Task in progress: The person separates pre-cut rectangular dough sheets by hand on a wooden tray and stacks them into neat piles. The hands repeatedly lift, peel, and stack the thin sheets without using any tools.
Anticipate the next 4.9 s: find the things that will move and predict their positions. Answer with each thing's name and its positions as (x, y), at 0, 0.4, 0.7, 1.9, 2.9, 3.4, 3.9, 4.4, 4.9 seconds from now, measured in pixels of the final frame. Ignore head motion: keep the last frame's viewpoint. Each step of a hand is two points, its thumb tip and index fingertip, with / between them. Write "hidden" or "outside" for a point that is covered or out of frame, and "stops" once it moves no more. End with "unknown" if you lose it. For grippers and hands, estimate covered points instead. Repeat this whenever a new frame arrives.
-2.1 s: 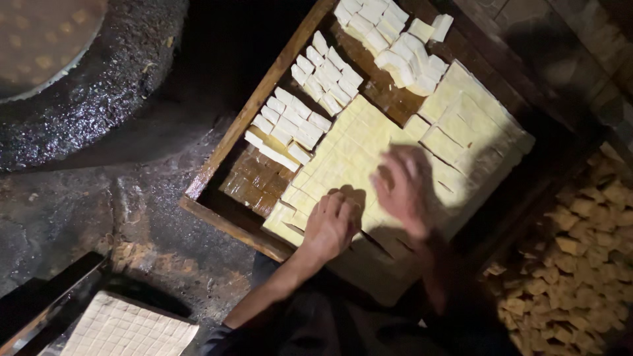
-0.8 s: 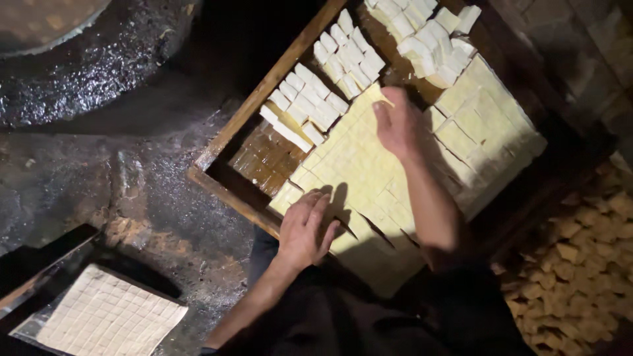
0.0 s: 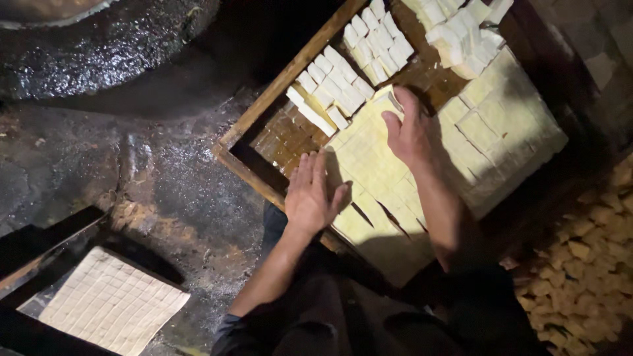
long stack of white dough pieces: (393, 103) (385, 107) (382, 110) (397, 89) (415, 87) (415, 86) (429, 101) stops
stack of white dough pieces: hidden hidden hidden hidden hidden hidden (364, 133) (375, 120) (378, 140)
left hand: (346, 186)/(320, 148) (344, 188)/(320, 151) (346, 187)/(322, 150) (345, 189)/(323, 151) (347, 185)/(325, 148) (347, 187)/(326, 150) (349, 185)/(328, 149) (358, 177)/(336, 135) (361, 187)/(346, 145)
right hand: (386, 112)/(400, 85) (375, 112)/(384, 93) (379, 116)/(391, 88) (385, 101)/(409, 60) (402, 119)/(441, 72) (405, 104)/(431, 81) (381, 113)/(405, 84) (370, 123)/(383, 109) (369, 140)/(386, 120)

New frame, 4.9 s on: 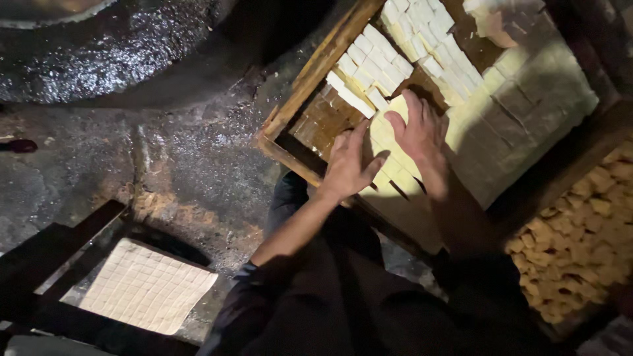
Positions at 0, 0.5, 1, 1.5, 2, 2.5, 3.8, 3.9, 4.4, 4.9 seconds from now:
stack of white dough pieces: (399, 110) (394, 111) (404, 99) (405, 94) (392, 117) (391, 133) (389, 140) (402, 148) (413, 115) (410, 105)
left hand: (385, 159)/(367, 118) (388, 151)/(364, 114) (388, 148)/(363, 111) (393, 147)/(366, 112) (387, 145)/(366, 111) (371, 132)/(357, 114) (377, 119)/(388, 108) (392, 126)/(389, 109) (369, 118)/(362, 107) (373, 90)/(385, 99)
right hand: (388, 111)/(405, 88) (389, 110)/(399, 88) (396, 98)/(409, 66) (402, 91)/(411, 73) (392, 121)/(400, 98) (389, 145)/(387, 117) (378, 135)/(384, 104) (404, 128)/(395, 108) (400, 116)/(408, 87) (398, 115)/(411, 69)

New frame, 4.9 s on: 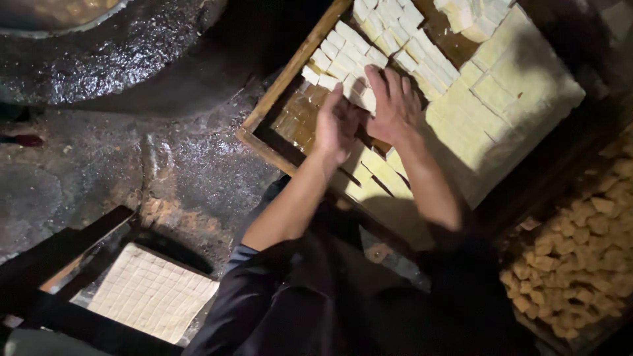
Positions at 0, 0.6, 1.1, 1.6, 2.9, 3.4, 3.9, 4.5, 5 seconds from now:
stack of white dough pieces: (362, 94) (387, 105) (394, 110) (409, 60) stops
handful of white dough pieces: hidden (362, 167) (362, 167) (355, 154) hidden (376, 90) (342, 85) (327, 95) (346, 88)
left hand: (339, 89)/(352, 98) (337, 87)/(337, 96) (331, 101)/(335, 93) (334, 97)/(340, 91) (356, 109)/(350, 105) (331, 75)/(328, 78) (315, 72)/(344, 60) (280, 87)/(319, 71) (305, 71)/(338, 62)
right hand: (367, 115)/(374, 69) (381, 134)/(418, 87) (393, 138)/(417, 94) (355, 150)/(364, 125) (329, 141)/(332, 110) (369, 75)/(357, 64) (357, 75)/(345, 51) (357, 132)/(352, 110) (399, 88)/(390, 89)

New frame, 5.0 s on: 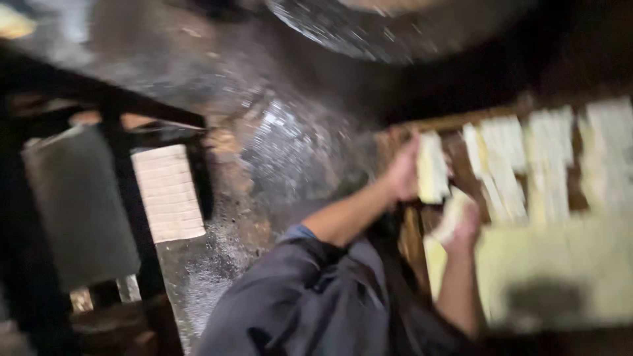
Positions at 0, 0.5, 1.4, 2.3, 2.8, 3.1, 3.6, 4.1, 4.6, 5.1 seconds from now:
handful of white dough pieces: (431, 168) (439, 168) (446, 164) (455, 172) (454, 178) (455, 178) (443, 187) (446, 205) (440, 160) (432, 155)
left hand: (416, 132)/(444, 147) (430, 144)/(454, 155) (421, 137)/(456, 148) (431, 141)/(474, 159) (425, 143)/(466, 162) (425, 145)/(461, 162) (420, 156)/(450, 180) (453, 185)/(451, 189) (429, 170)/(425, 160) (427, 155)/(429, 154)
right hand: (463, 202)/(457, 196) (432, 179)/(449, 161) (450, 178)/(470, 161) (457, 198)/(479, 188) (443, 199)/(484, 191) (453, 194)/(479, 192) (432, 197)/(467, 185) (463, 199)/(447, 178) (426, 179)/(438, 153) (423, 168)/(436, 151)

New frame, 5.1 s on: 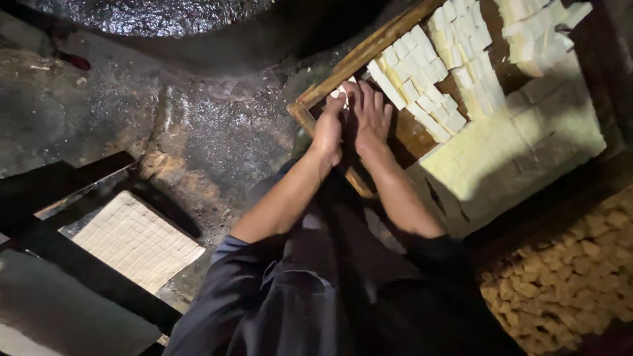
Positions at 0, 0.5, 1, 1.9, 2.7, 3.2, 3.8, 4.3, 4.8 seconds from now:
handful of white dough pieces: (345, 95) (351, 108) (359, 106) (360, 100) (327, 83) stops
stack of white dough pieces: hidden hidden hidden hidden (540, 77) (553, 64) (527, 85) (518, 85) (501, 99)
left hand: (340, 97)/(348, 92) (337, 105)/(353, 101) (339, 111)/(344, 109) (358, 117)/(367, 107) (409, 180)/(390, 146) (424, 174)/(403, 145) stops
right hand: (350, 109)/(352, 85) (361, 121)/(369, 93) (366, 128)/(383, 100) (368, 136)/(382, 106) (534, 78)/(555, 55) (545, 64)/(554, 57) (512, 100)/(521, 78) (515, 87)/(526, 66) (484, 118)/(492, 92)

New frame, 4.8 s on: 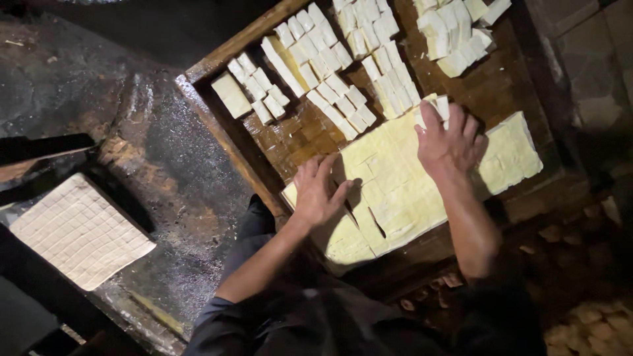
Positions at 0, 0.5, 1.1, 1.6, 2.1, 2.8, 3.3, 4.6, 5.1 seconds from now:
stack of white dough pieces: (435, 112) (432, 141) (384, 141) (407, 174) (393, 154) (284, 115) (301, 123) (293, 124) (293, 124)
few pale dough pieces: hidden hidden (438, 124) (438, 124) (438, 124) (438, 124) (438, 124) (429, 102) (406, 115)
left hand: (351, 184)/(334, 154) (377, 147)/(386, 133) (353, 125)/(404, 125) (406, 171)/(382, 142) (405, 209)/(386, 156) (288, 128)/(290, 120) (285, 121)/(292, 113) (384, 210)/(385, 164) (386, 200)/(385, 154)
right hand: (418, 131)/(426, 104) (427, 145)/(429, 111) (367, 168)/(435, 116) (430, 157)/(412, 141) (410, 161)/(389, 145) (295, 136)/(290, 93) (312, 155)/(322, 112) (424, 102)/(441, 87) (398, 122)/(419, 96)

